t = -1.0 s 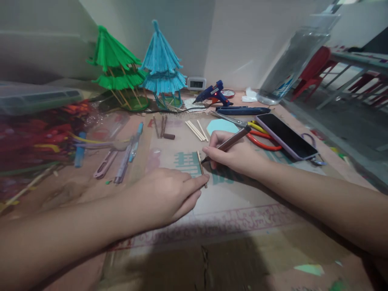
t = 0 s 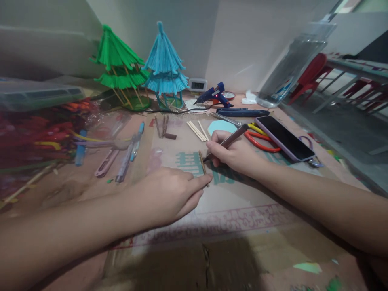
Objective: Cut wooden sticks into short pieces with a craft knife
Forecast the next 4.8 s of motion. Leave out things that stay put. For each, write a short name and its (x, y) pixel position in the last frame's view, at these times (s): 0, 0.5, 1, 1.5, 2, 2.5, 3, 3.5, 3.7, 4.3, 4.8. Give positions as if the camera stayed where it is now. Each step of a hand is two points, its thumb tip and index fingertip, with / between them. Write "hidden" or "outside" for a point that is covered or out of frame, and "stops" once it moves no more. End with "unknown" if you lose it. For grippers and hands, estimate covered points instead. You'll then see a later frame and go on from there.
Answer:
right hand: (204, 144)/(214, 153) (203, 145)/(213, 154) (203, 147)/(206, 148) (202, 150)/(211, 152) (203, 152)/(211, 155) (204, 149)/(211, 152) (203, 151)/(211, 153) (203, 153)/(211, 155) (203, 153)/(211, 155) (203, 150)/(210, 152) (203, 153)/(211, 155)

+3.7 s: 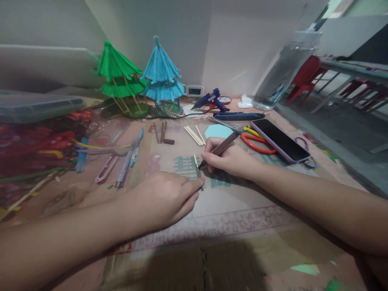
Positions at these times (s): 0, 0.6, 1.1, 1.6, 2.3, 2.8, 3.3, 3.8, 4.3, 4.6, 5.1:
right hand: (200, 157)/(208, 159) (199, 154)/(207, 156) (200, 157)/(208, 159) (200, 158)/(208, 159) (200, 156)/(208, 158) (198, 158)/(207, 159) (199, 152)/(207, 154) (204, 150)/(209, 152) (201, 150)/(206, 152) (202, 150)/(208, 151) (205, 150)/(210, 152)

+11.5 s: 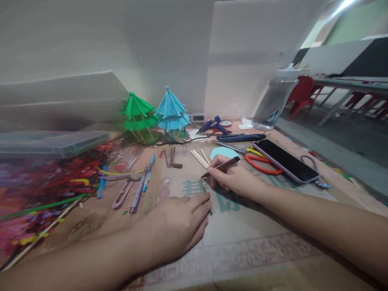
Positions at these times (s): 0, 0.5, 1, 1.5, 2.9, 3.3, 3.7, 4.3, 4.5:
brown marker pen: (221, 168) (220, 169) (222, 170) (222, 170) (220, 168) (220, 168) (220, 168) (231, 157) (231, 157)
left hand: (206, 220)/(210, 207) (206, 220)/(210, 207) (206, 220)/(210, 207) (206, 221)/(210, 208) (206, 220)/(209, 208) (206, 220)/(209, 208) (206, 220)/(209, 208) (213, 224)/(207, 179) (210, 214)/(206, 176)
right hand: (206, 170)/(210, 172) (207, 171)/(211, 174) (207, 175)/(213, 176) (207, 175)/(212, 177) (206, 171)/(210, 173) (206, 170)/(210, 172) (206, 171)/(211, 173) (215, 154)/(220, 163) (216, 153)/(220, 162)

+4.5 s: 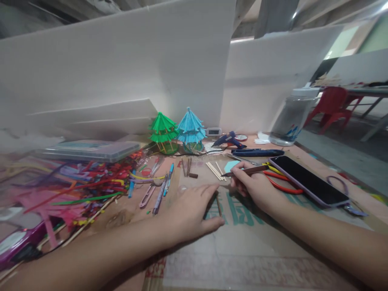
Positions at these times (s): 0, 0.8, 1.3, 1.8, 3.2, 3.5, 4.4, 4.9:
brown marker pen: (246, 171) (245, 170) (247, 171) (251, 169) (234, 180) stops
short wooden stick, partly brown: (219, 207) (218, 200) (188, 163) hidden hidden hidden hidden hidden
left hand: (223, 225)/(220, 188) (221, 216)/(222, 180) (193, 168)/(189, 150) (223, 181)/(213, 158) (216, 223)/(224, 216) (216, 222)/(223, 208) (216, 223)/(222, 211) (215, 222)/(221, 211)
right hand: (230, 166)/(234, 175) (230, 167)/(234, 174) (232, 166)/(235, 173) (236, 163)/(238, 170) (221, 181)/(225, 182) stops

